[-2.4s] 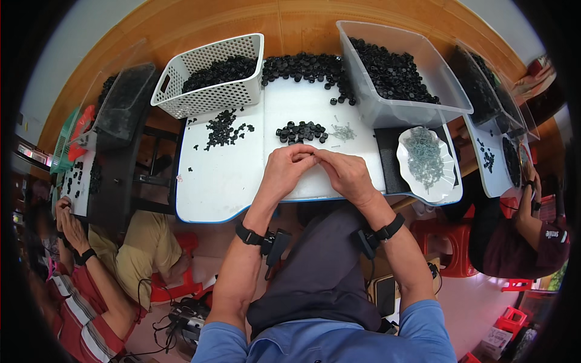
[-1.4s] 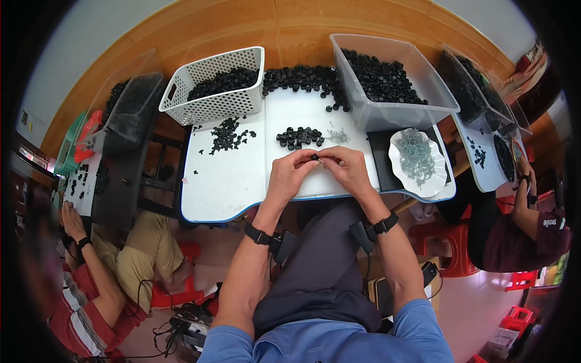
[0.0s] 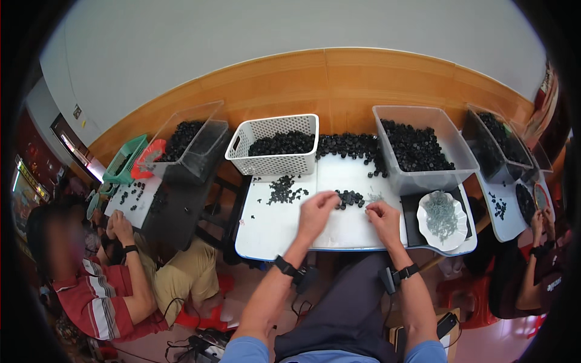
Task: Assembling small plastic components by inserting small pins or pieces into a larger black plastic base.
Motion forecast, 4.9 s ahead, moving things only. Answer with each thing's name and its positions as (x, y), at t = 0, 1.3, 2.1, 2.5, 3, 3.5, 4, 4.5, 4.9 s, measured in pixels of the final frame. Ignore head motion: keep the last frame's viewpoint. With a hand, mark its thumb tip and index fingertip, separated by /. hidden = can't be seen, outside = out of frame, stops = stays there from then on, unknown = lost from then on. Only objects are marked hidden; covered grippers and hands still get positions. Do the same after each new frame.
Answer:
left hand: (336, 197)/(334, 193) outside (273, 362)/(288, 356) (280, 351)/(287, 352) (288, 358)/(294, 355) (293, 337)/(299, 333) (328, 269)/(329, 263) (322, 207)/(324, 195) (347, 208)/(348, 201)
right hand: (367, 210)/(366, 209) (373, 199)/(373, 196) (367, 206)/(367, 206) (376, 205)/(377, 204) (376, 206)/(373, 203) (375, 205)/(374, 202) (378, 211)/(379, 207) (376, 210)/(376, 208) (373, 208)/(373, 205)

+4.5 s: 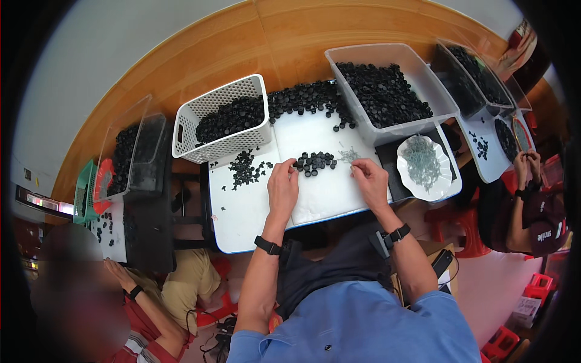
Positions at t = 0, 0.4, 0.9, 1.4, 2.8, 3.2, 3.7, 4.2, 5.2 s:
black plastic cap: hidden hidden (327, 164) (332, 171) (336, 172) stops
left hand: (295, 173)/(293, 161) (322, 172)/(321, 164) (332, 167)/(325, 162) (331, 176)/(329, 169) (336, 175)/(333, 170) stops
right hand: (353, 167)/(353, 163) (349, 165)/(349, 161) (346, 165)/(346, 161) (345, 168)/(343, 164) (343, 172)/(341, 169) stops

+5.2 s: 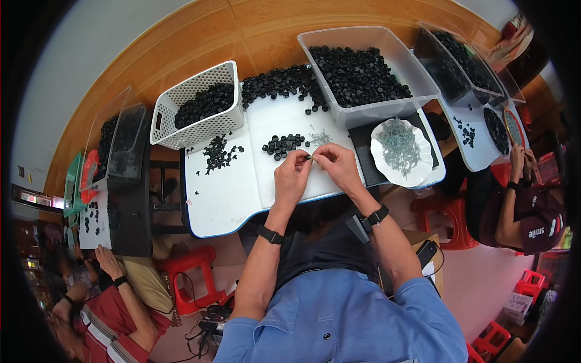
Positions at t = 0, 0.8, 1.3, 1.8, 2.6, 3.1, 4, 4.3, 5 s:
black plastic cap: (309, 157) (310, 158) (310, 156) (310, 157) (275, 158) (295, 168) (302, 162) stops
left hand: (309, 160)/(305, 154) (312, 161)/(309, 154) (310, 159)/(307, 153) (311, 161)/(308, 153) (279, 163)/(272, 154) (298, 174)/(292, 162) (306, 166)/(300, 159) stops

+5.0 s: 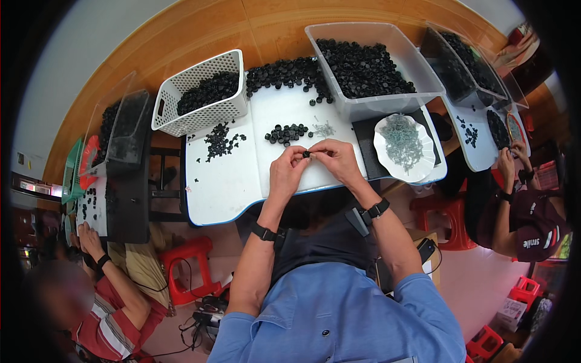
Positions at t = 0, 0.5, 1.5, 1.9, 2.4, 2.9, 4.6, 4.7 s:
left hand: (309, 159)/(304, 151) (306, 161)/(302, 153) (306, 160)/(302, 154) (304, 160)/(303, 154) (303, 161)/(302, 154) (306, 164)/(304, 155) (284, 138)/(281, 132) (275, 130)/(272, 123)
right hand: (314, 154)/(311, 150) (314, 157)/(310, 153) (314, 161)/(309, 158) (311, 161)/(306, 151) (311, 156)/(309, 151) (310, 158)/(309, 154) (317, 142)/(319, 136) (318, 142)/(319, 136)

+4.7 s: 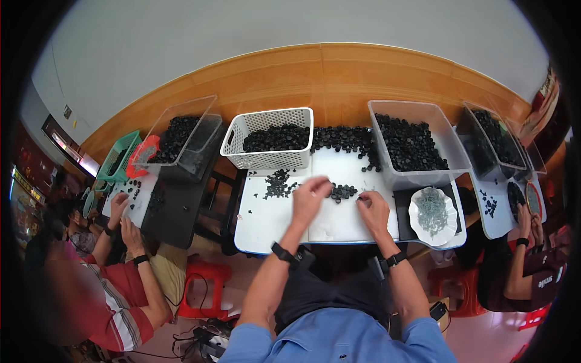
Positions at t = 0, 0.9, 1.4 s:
left hand: (328, 184)/(326, 178) (349, 207)/(348, 199) (354, 207)/(351, 201)
right hand: (360, 202)/(362, 197) (370, 191)/(372, 188) (367, 179)/(365, 177)

